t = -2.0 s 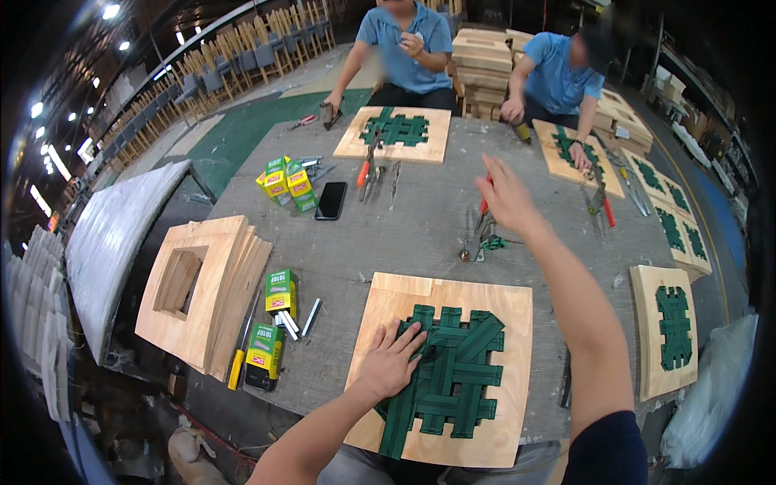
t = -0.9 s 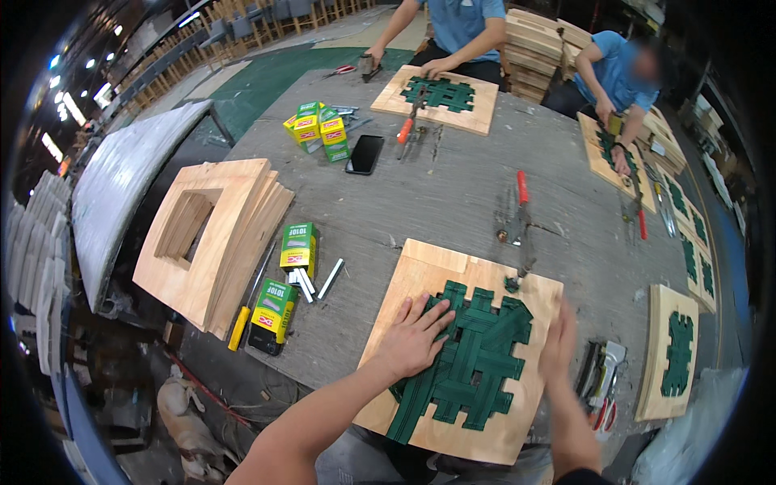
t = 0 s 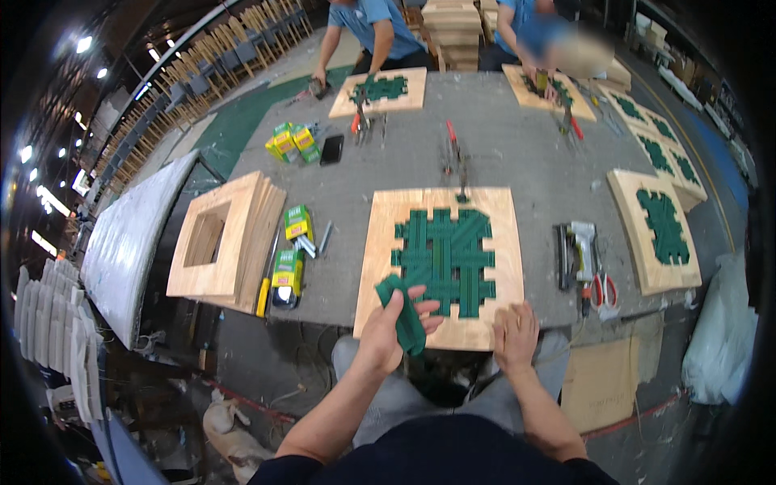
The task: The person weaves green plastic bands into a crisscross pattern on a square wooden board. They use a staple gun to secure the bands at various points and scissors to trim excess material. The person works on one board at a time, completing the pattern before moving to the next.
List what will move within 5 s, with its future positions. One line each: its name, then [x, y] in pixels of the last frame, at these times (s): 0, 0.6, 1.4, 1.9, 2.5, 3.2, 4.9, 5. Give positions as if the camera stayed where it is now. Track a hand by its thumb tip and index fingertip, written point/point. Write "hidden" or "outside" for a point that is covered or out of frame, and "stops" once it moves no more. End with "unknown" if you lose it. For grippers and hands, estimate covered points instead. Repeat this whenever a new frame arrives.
long green band: [404, 315] [416, 309] [489, 307] [465, 286] [447, 277] [480, 290] stops
left hand: [396, 291]/[420, 291] [409, 280]/[447, 262] [448, 245]/[443, 247] [451, 261]/[441, 260] [442, 248]/[438, 249] [427, 249]/[429, 245] stops
right hand: [496, 325]/[504, 311] [478, 334]/[478, 307] [525, 354]/[531, 339] [478, 308]/[478, 287] [451, 273]/[450, 275] [457, 240]/[450, 264] [446, 239]/[446, 263] [443, 239]/[444, 263]

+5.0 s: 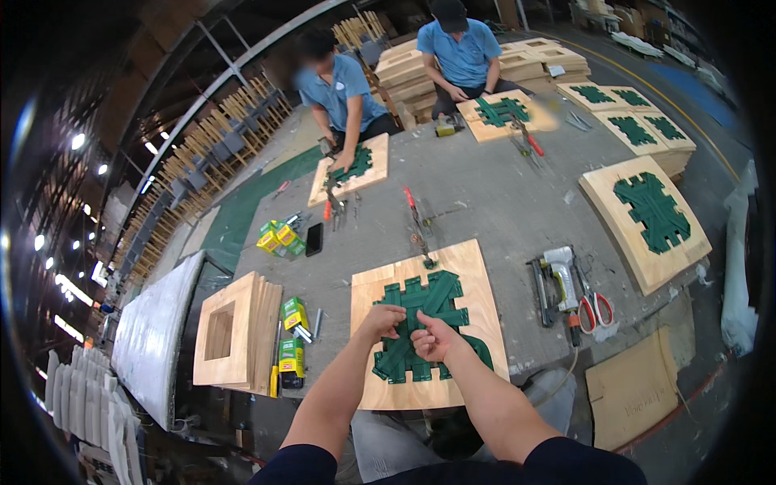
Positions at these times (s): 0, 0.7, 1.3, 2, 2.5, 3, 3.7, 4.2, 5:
long green band: [467, 344] [461, 340] [458, 348] [461, 354] [449, 353] [467, 352] [474, 353] [455, 350] [452, 352]
left hand: [406, 315]/[408, 311] [409, 309]/[411, 309] [406, 298]/[408, 301] [408, 304]/[401, 290] [361, 257]/[356, 256] [379, 272]/[374, 277] [392, 291]/[390, 295] [393, 298]/[399, 303] [390, 306]/[382, 300]
right hand: [419, 307]/[423, 330] [431, 299]/[421, 315] [477, 369]/[497, 349] [477, 380]/[481, 378] [476, 361]/[485, 357] [508, 373]/[517, 373] [537, 376]/[541, 373] [409, 298]/[409, 290] [402, 303]/[400, 299]

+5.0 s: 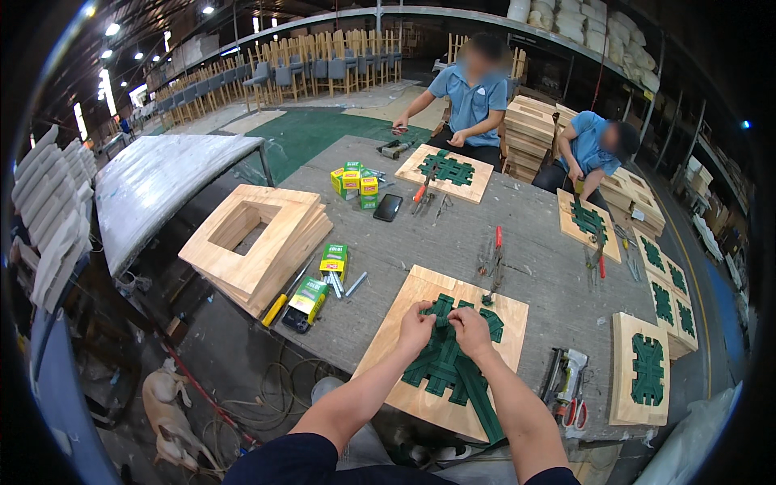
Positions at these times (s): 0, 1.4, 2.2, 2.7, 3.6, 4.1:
long green band: [473, 384] [466, 378] [479, 401] [482, 398] stops
pneumatic staple gun: [565, 380] [565, 380] [568, 385] [582, 348] [459, 310] [456, 310]
right hand: [454, 319]/[453, 315] [440, 297]/[443, 296] [566, 383]/[579, 386] [580, 336]/[589, 330] [443, 296]/[450, 298] [440, 298]/[445, 300]

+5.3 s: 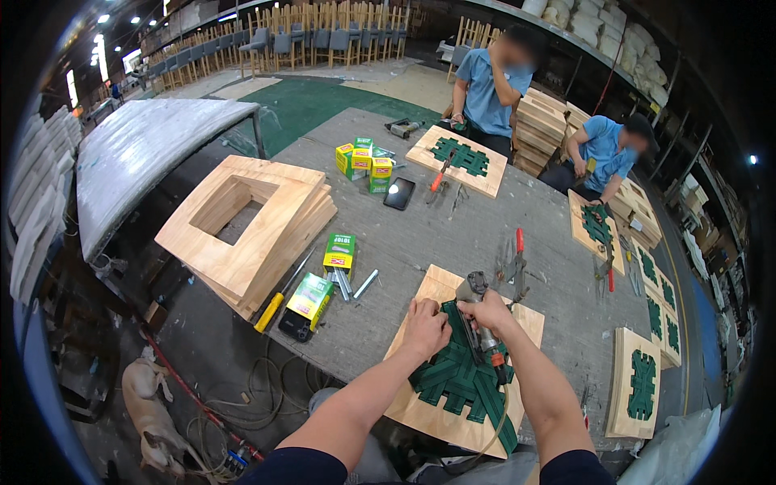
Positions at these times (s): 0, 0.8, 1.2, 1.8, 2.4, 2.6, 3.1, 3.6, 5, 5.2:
square wooden board with green webbing: [463, 360] [463, 360] [461, 360] [449, 345] stops
long green band: [492, 403] [492, 403] [486, 409] [451, 399] [450, 415] [452, 415] [448, 393] [448, 404] [441, 417] [441, 409]
pneumatic staple gun: [480, 318] [564, 387] stops
left hand: [448, 323]/[446, 316] [446, 317]/[446, 311] [421, 392]/[424, 376] [400, 350]/[400, 329] [463, 443]/[461, 459] [464, 446]/[457, 466] [428, 462]/[425, 445] [429, 425]/[467, 399] [428, 427]/[461, 417] [420, 465]/[431, 454]
right hand: [457, 306]/[464, 307] [573, 363]/[565, 370] [502, 441]/[517, 427] [445, 438]/[470, 424] [456, 475]/[446, 478] [474, 460]/[461, 464] [455, 406]/[444, 414] [452, 431]/[439, 441] [442, 451]/[437, 461] [439, 450]/[437, 460]

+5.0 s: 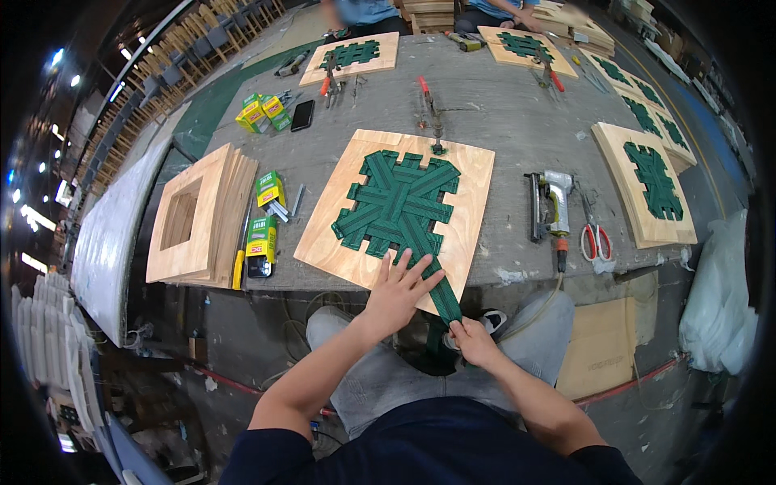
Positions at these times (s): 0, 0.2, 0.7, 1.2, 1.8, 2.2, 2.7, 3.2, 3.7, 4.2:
long green band: [439, 287] [436, 279] [437, 282] [428, 282] [445, 279] [451, 282] [450, 280] [452, 283] [456, 284] [446, 288]
pneumatic staple gun: [550, 209] [550, 209] [550, 209] [550, 209] [563, 212] [475, 281] [457, 278] [447, 283] [436, 292] [468, 290]
left hand: [415, 301]/[440, 276] [425, 346]/[432, 329] [463, 324]/[471, 307] [455, 317]/[458, 306] [458, 315]/[459, 299] [459, 311]/[465, 297] [461, 305]/[467, 294] [460, 312]/[468, 297] [464, 316]/[465, 306] [461, 319]/[471, 323]
right hand: [450, 322]/[452, 336] [449, 323]/[454, 335] [451, 329]/[449, 332] [539, 233]/[540, 233] [555, 196]/[563, 196] [466, 267]/[470, 264] [449, 277]/[454, 275] [443, 281]/[447, 277] [434, 286]/[441, 281] [461, 275]/[467, 269]

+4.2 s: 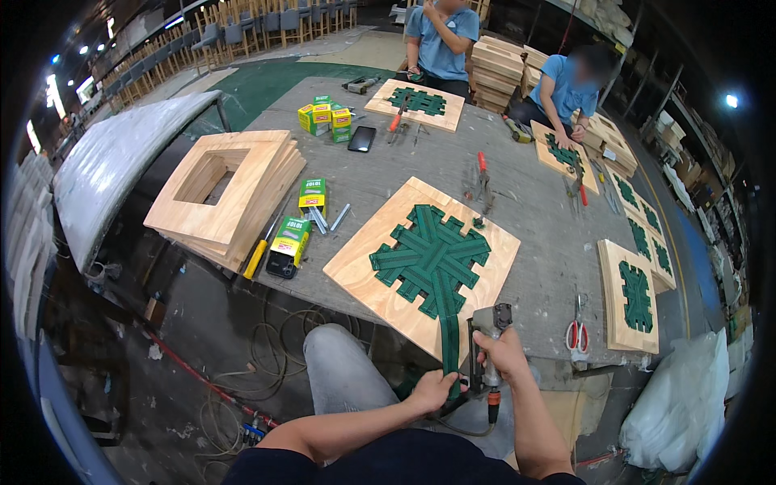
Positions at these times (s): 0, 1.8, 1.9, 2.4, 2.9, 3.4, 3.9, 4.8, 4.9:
long green band: [450, 343] [418, 332] [417, 333] [438, 307] [442, 311] [418, 317] [420, 325] [431, 368] [431, 385]
pneumatic staple gun: [490, 348] [468, 341] [488, 341] [528, 306] stops
red and white scissors: [577, 331] [577, 331] [577, 331] [577, 331] [574, 327] [551, 319] [475, 317] [514, 325] [542, 321]
left hand: [456, 373]/[461, 379] [445, 277]/[449, 288] [444, 279]/[446, 292] [448, 321]/[442, 314] [448, 323]/[435, 324] [441, 278]/[442, 292] [452, 283]/[448, 300] [441, 369]/[445, 364] [443, 388]/[450, 380]
right hand: [475, 336]/[479, 332] [455, 331]/[460, 330] [478, 327]/[481, 327] [539, 284]/[534, 292] [566, 335]/[579, 329] [539, 320]/[549, 299] [481, 328]/[478, 308] [508, 324]/[520, 309] [544, 317]/[557, 307]

